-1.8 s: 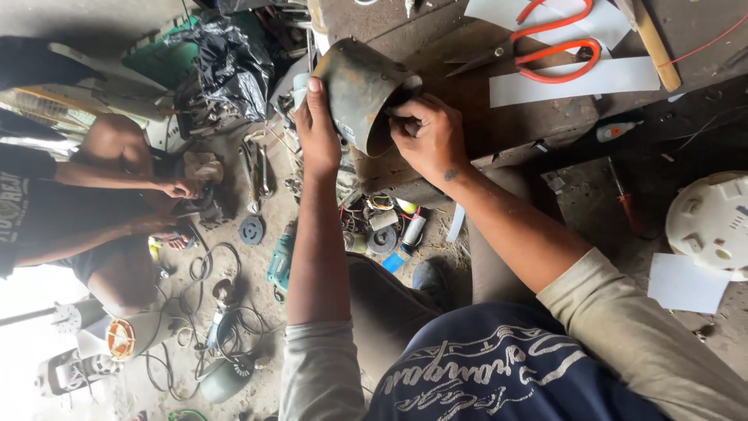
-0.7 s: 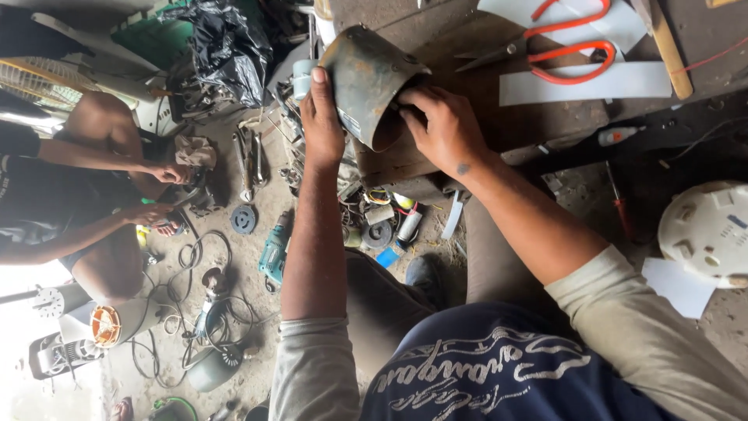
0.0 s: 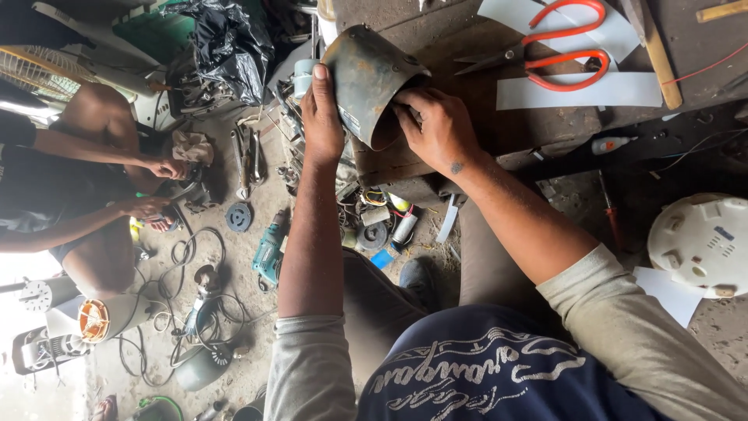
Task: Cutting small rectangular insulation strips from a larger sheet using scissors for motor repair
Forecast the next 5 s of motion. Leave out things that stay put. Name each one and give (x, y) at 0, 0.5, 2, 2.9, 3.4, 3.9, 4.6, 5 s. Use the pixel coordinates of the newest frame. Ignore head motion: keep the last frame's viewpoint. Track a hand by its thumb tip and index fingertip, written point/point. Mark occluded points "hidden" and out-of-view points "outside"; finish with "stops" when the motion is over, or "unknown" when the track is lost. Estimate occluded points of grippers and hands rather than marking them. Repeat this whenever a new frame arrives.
red-handled scissors: (536, 51) (536, 51) (596, 63) (541, 107) (528, 145) (471, 185) (464, 206) (487, 237)
long white insulation strip: (579, 90) (579, 90) (579, 90) (520, 155) (476, 175) (455, 214) (389, 239) (368, 275)
small white insulation template piece: hidden (431, 115) (395, 217) (518, 196) (521, 205) hidden hidden hidden
left hand: (315, 74)/(342, 71) (366, 103)/(319, 67) (395, 227)/(390, 224) (509, 203)/(507, 199) (514, 210)/(511, 206) (444, 215)/(438, 212) (413, 212)/(420, 211) (395, 240)/(412, 230)
right hand: (401, 112)/(398, 101) (454, 122)/(452, 108) (631, 73)/(607, 42) (534, 128)/(557, 95) (505, 164)/(514, 150) (499, 185)/(484, 176) (460, 224)/(464, 205) (482, 244)/(490, 239)

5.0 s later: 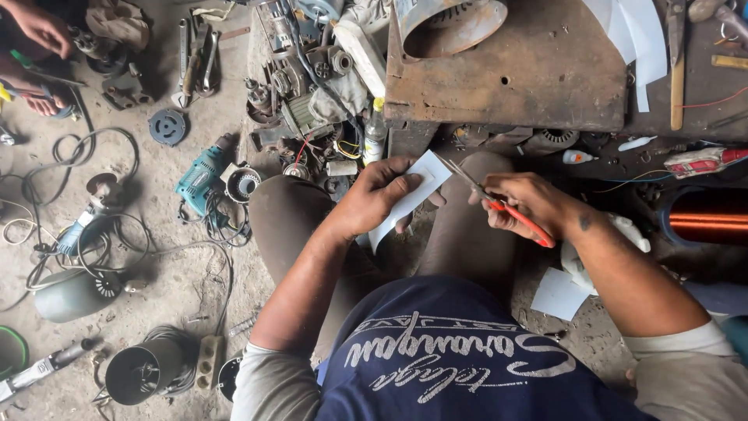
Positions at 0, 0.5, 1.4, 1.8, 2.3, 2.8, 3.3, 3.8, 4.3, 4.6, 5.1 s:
red-handled scissors: (497, 203) (486, 205) (480, 188) (540, 143) (453, 116) (455, 113) (499, 215) (471, 199) (471, 195) (465, 174) (532, 121)
long white insulation strip: (411, 199) (413, 200) (425, 190) (481, 149) (498, 109) (498, 107) (488, 107) (488, 111) (490, 105) (501, 99) (496, 98)
left hand: (415, 179)/(431, 175) (415, 181)/(430, 181) (430, 168)/(442, 163) (437, 145)/(435, 150) (430, 135)/(436, 150) (437, 139)/(436, 161) (427, 136)/(429, 158) (426, 141)/(429, 163) (430, 138)/(432, 159) (434, 131)/(437, 156) (435, 148)/(433, 170)
right hand: (484, 210)/(491, 208) (468, 224)/(486, 208) (462, 208)/(475, 201) (521, 149)/(520, 134) (452, 125)/(454, 109) (447, 127)/(459, 102) (494, 222)/(494, 229) (459, 205)/(470, 223) (460, 202)/(471, 219) (456, 176)/(466, 193) (535, 128)/(525, 136)

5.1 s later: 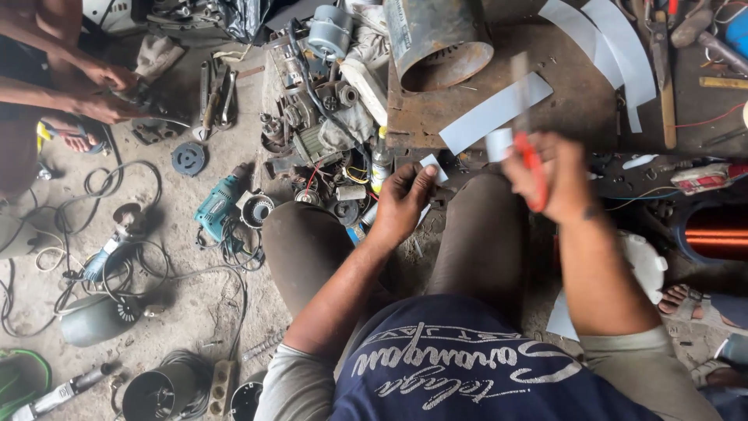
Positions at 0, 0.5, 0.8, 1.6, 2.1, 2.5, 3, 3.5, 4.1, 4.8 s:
red-handled scissors: (525, 143) (454, 168) (470, 162) (479, 216) (472, 212) (458, 192) (476, 172) (447, 149) (499, 227) (476, 212)
long white insulation strip: (496, 112) (496, 112) (496, 112) (471, 139) (468, 134) (466, 126) (465, 119) (465, 119) (470, 138) (469, 141)
small white insulation template piece: (434, 168) hidden hidden (431, 167) (427, 163) (424, 158) (445, 187) (439, 176) (432, 163) (432, 163)
small white insulation rectangle: (499, 145) (578, 103) stops
small white insulation rectangle: hidden hidden hidden hidden hidden hidden (455, 181) (546, 106) stops
left hand: (434, 169)/(433, 190) (441, 156)/(440, 174) (438, 159)/(435, 184) (428, 167)/(429, 188) (428, 163)/(428, 185) (424, 157)/(423, 182) (447, 189)/(442, 211) (431, 153)/(432, 172) (432, 163)/(433, 185) (433, 165)/(435, 188)
right hand: (528, 149)/(519, 157) (463, 156)/(458, 143) (456, 169)/(463, 143) (470, 226)/(475, 228) (460, 220)/(473, 226) (449, 201)/(466, 211) (482, 171)/(478, 179) (455, 146)/(451, 128) (490, 227)/(498, 234) (463, 221)/(477, 228)

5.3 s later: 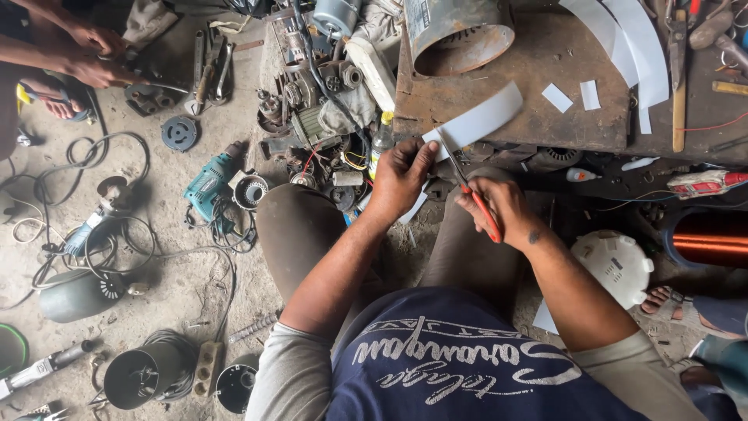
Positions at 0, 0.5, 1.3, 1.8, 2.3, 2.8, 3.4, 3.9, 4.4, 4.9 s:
red-handled scissors: (467, 191) (482, 159) (469, 157) (488, 218) (474, 208) (468, 169) (481, 128) (484, 174) (482, 207) (470, 196)
long white insulation strip: (477, 122) (495, 102) (495, 102) (475, 134) (472, 135) (468, 103) (468, 103) (454, 126) (462, 132) (459, 124)
small white insulation template piece: (434, 144) (458, 160) (445, 158) (438, 156) (434, 157) (435, 143) (432, 144) (427, 143) (434, 150) (428, 145)
small white insulation rectangle: hidden (466, 159) (594, 93) stops
left hand: (436, 143)/(434, 170) (458, 171)/(449, 198) (438, 144)/(432, 168) (438, 157)/(437, 181) (435, 156)/(433, 178) (437, 146)/(434, 170) (428, 145)/(429, 159) (429, 143)/(430, 162) (433, 151)/(431, 174) (428, 143)/(427, 167)
right hand: (458, 196)/(471, 207) (472, 167)/(482, 170) (459, 167)/(469, 132) (482, 226)/(484, 236) (464, 212)/(475, 221) (455, 176)/(468, 182) (488, 120)/(485, 103) (463, 173)/(467, 140) (475, 217)/(480, 229) (458, 205)/(473, 216)

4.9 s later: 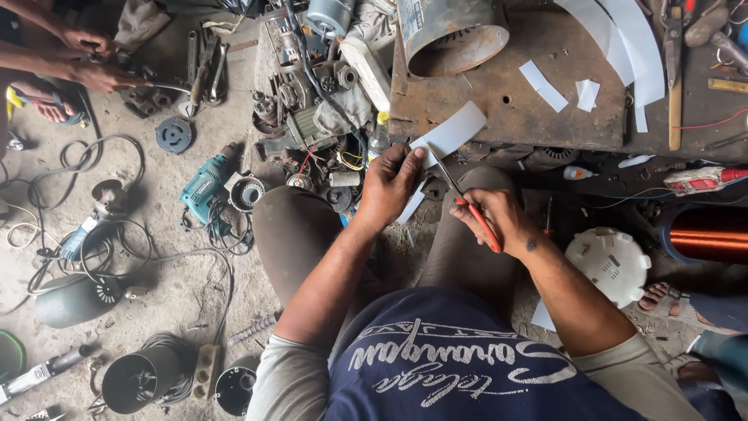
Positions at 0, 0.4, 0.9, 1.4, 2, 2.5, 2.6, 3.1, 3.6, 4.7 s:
red-handled scissors: (465, 202) (466, 172) (530, 137) (448, 163) (475, 214) (466, 207) (463, 203) (477, 154) (444, 148) (465, 204)
long white insulation strip: (451, 132) (455, 118) (455, 118) (455, 118) (448, 143) (445, 140) (447, 138) (449, 116) (449, 116) (443, 145)
small white insulation template piece: (422, 152) (432, 151) (422, 145) (417, 141) (422, 152) (420, 148) (419, 145) (441, 162) (422, 139) (424, 153)
small white insulation rectangle: hidden hidden hidden hidden hidden hidden hidden (449, 160) (534, 111) (534, 111)
left hand: (422, 150)/(422, 174) (430, 149)/(429, 173) (421, 145)/(421, 166) (421, 147)/(420, 168) (423, 152)/(421, 176) (423, 150)/(421, 174) (424, 148)/(422, 172) (437, 161)/(435, 183) (420, 148)/(422, 166) (425, 155)/(423, 175)
right hand: (453, 211)/(469, 222) (454, 178)/(466, 192) (520, 128)/(525, 106) (447, 162)/(448, 140) (466, 224)/(473, 234) (456, 215)/(467, 226) (453, 209)/(465, 221) (462, 168)/(469, 174) (460, 143)/(445, 126) (454, 213)/(469, 221)

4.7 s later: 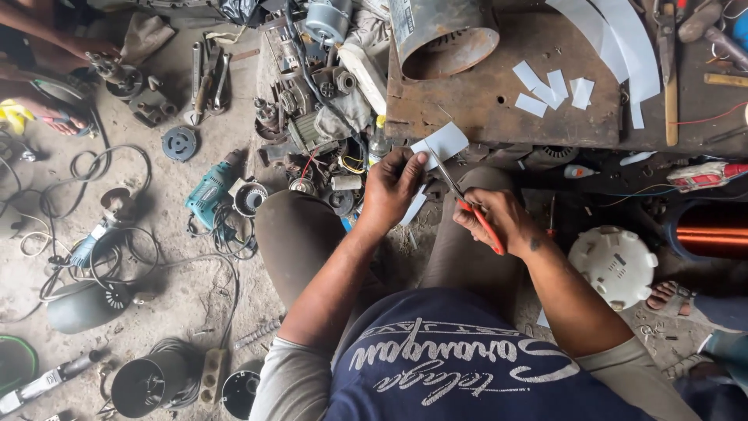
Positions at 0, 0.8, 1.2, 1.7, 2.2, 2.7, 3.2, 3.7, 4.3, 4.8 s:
red-handled scissors: (465, 205) (452, 185) (505, 156) (438, 164) (460, 163) (507, 181) (481, 164) (473, 228) (461, 213) (471, 171)
long white insulation strip: (442, 145) (435, 128) (437, 120) (437, 120) (428, 127) (446, 154) (436, 176) (429, 168) (430, 156) (445, 127)
small white insulation template piece: (422, 153) (416, 143) (435, 164) (417, 143) (418, 145) (435, 172) (419, 183) (415, 173) (417, 163) (435, 160)
small white insulation rectangle: hidden hidden (474, 151) (529, 79) stops
left hand: (424, 155)/(422, 176) (419, 144)/(418, 168) (431, 163)/(428, 182) (417, 150)/(422, 155) (417, 148)/(420, 157) (432, 176)/(432, 179) (415, 189)/(418, 197) (414, 175)/(417, 194) (416, 162)/(418, 186) (436, 159)/(433, 184)
right hand: (454, 214)/(470, 221) (439, 183)/(455, 191) (492, 169)/(500, 165) (448, 149)/(433, 141) (452, 164)/(452, 141) (480, 195)/(479, 199) (450, 188)/(453, 178) (460, 238)/(466, 239) (449, 221)/(465, 225) (456, 178)/(463, 193)

